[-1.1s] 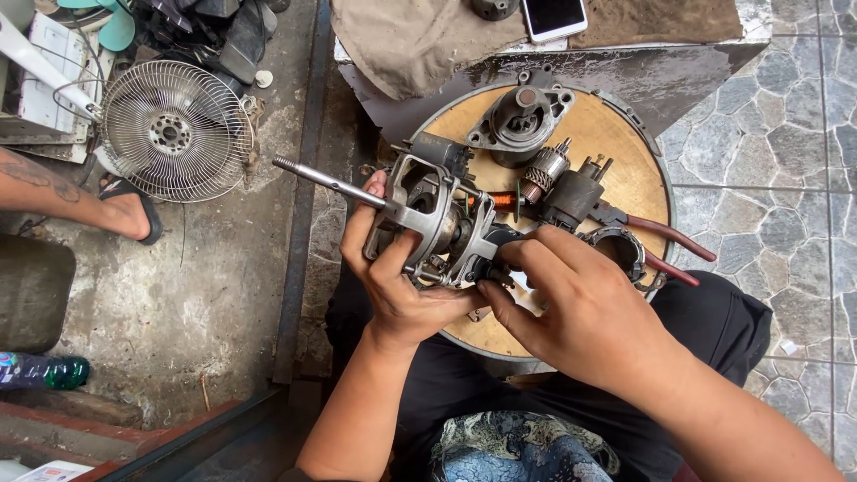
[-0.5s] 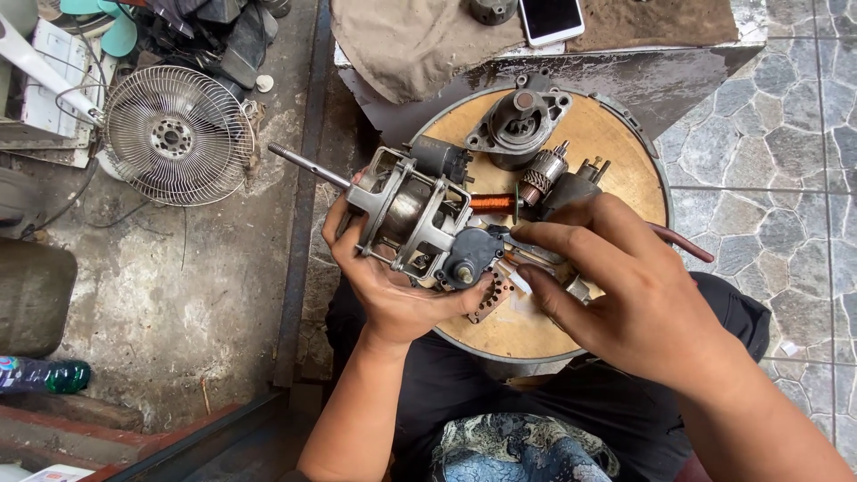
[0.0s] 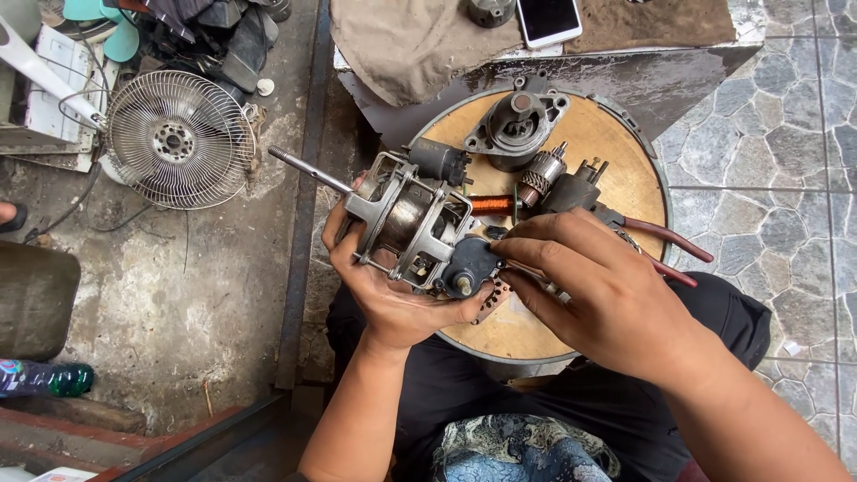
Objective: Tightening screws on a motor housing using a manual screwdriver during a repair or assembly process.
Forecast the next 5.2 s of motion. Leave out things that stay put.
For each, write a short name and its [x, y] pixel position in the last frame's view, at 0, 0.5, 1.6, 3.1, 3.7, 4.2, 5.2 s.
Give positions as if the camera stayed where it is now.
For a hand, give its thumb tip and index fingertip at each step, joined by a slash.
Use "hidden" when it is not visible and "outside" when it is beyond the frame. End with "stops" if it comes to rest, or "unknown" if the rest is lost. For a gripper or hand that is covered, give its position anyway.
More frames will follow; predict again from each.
metal fan motor with long shaft and black gearbox: [408, 225] [408, 227] [413, 229] [422, 229] [370, 253] [378, 263] [360, 258]
left hand: [491, 287]/[369, 217] [491, 288]/[369, 218] [479, 305]/[373, 218] [484, 304]/[383, 204] [434, 323]/[308, 269] [440, 328]/[323, 258] [424, 327]/[311, 258]
right hand: [504, 279]/[499, 250] [507, 281]/[499, 254] [502, 295]/[492, 258] [498, 298]/[485, 268] [551, 222]/[550, 212] [561, 200]/[563, 184] [545, 235]/[542, 228]

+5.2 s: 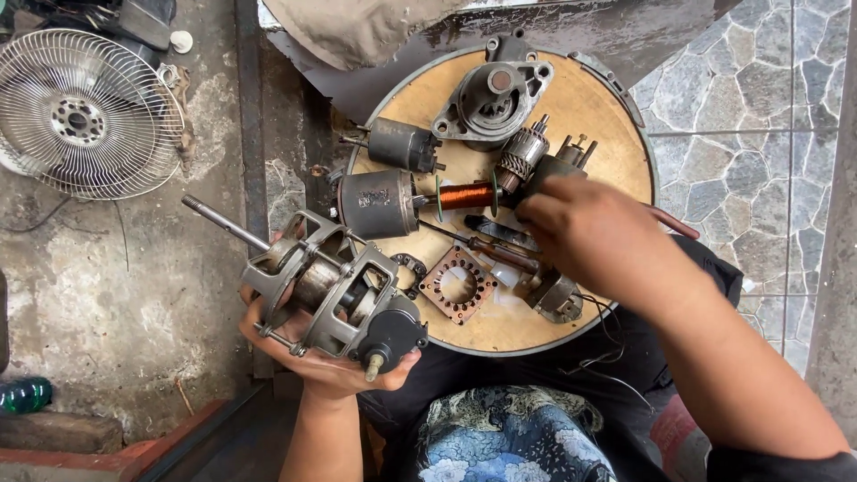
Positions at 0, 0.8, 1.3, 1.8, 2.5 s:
metal fan motor with long shaft and black gearbox: [324, 285] [394, 261] [394, 268] [378, 267] [388, 270]
left hand: [407, 353]/[263, 294] [473, 341]/[348, 249] [473, 330]/[351, 258] [464, 328]/[324, 265] [473, 330]/[338, 267]
right hand: [532, 229]/[527, 221] [506, 273]/[521, 254] [516, 242]/[499, 241] [503, 255]/[503, 241] [550, 280]/[556, 289]

